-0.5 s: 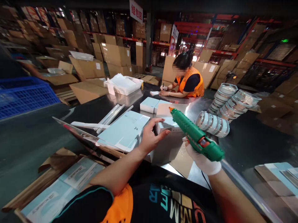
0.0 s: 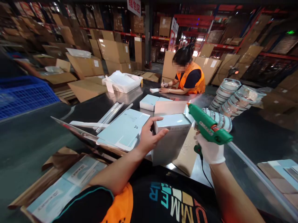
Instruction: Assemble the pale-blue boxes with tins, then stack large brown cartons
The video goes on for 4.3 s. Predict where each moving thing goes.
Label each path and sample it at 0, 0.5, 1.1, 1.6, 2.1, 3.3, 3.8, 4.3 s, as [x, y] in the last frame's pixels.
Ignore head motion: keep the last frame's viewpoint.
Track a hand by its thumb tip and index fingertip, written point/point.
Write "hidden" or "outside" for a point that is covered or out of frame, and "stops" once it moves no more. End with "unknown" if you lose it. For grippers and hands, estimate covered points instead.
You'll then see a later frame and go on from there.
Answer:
pale-blue box: [170, 136] [175, 140] [184, 138] [173, 120] [167, 110] [184, 144] [183, 144] [182, 141]
green hot glue gun: [198, 142] [198, 147] [214, 138] stops
round pale-blue tin with clear lid: [228, 125] [228, 125] [228, 125] [229, 125] hidden [193, 130] [191, 133] [178, 138]
left hand: [168, 128]/[162, 120] [169, 126]/[165, 120] [179, 136]/[179, 133] unknown

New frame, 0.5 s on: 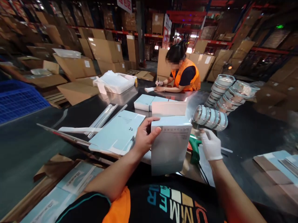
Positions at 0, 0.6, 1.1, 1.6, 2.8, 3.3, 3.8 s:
pale-blue box: [169, 142] [179, 139] [168, 120] [162, 109] [180, 144] [180, 144] [178, 141]
green hot glue gun: [194, 146] [210, 137] stops
round pale-blue tin with clear lid: [223, 121] [223, 121] [225, 121] hidden [187, 132] [186, 133] [174, 138]
left hand: [162, 127]/[158, 121] [173, 137]/[173, 134] unknown
right hand: [199, 129]/[196, 129] [191, 146]/[190, 137] [221, 110]/[226, 108] unknown

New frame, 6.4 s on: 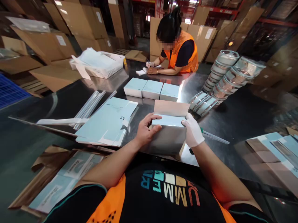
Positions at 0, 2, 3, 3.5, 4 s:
pale-blue box: [168, 131] [140, 76] stops
pale-blue box: [108, 121] hidden [128, 110] [158, 129] [164, 127]
right hand: [180, 119]/[179, 117] [167, 140]/[163, 138] [171, 139]/[167, 122] [187, 131]/[185, 115] [203, 150]/[190, 118]

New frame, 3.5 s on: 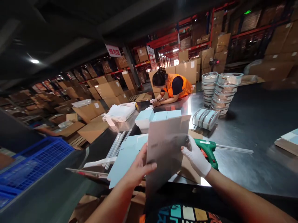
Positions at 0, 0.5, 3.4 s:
pale-blue box: [166, 152] [170, 148] [178, 155]
left hand: [155, 160]/[158, 149] [164, 160]/[144, 134] [168, 148]/[165, 139]
right hand: [180, 145]/[180, 134] [182, 153]/[178, 135] [187, 132]/[185, 128]

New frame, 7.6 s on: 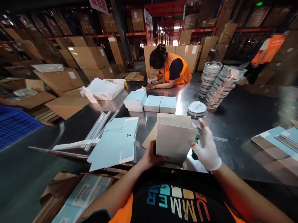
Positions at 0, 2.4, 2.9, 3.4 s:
pale-blue box: [175, 139] [172, 142] [166, 142] [168, 141]
green hot glue gun: [195, 147] [198, 133] [195, 138] [202, 146]
left hand: [167, 158]/[160, 141] [170, 138]/[162, 129] [157, 133]/[153, 127] [158, 138]/[158, 130]
right hand: [190, 141]/[202, 119] [193, 141]/[201, 146] [198, 132]/[201, 138] [177, 128]/[176, 122]

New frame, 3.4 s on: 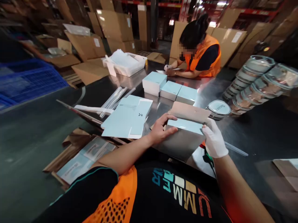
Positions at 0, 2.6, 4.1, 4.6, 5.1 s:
pale-blue box: [183, 135] [175, 84] stops
pale-blue box: [128, 116] [200, 137] [190, 142] [195, 142] [198, 151]
green hot glue gun: [208, 156] [208, 156] hidden [238, 133] [210, 142]
left hand: [176, 129]/[174, 121] [195, 140]/[162, 97] [186, 129]/[177, 114] [192, 133]/[182, 118] [187, 122]/[178, 112]

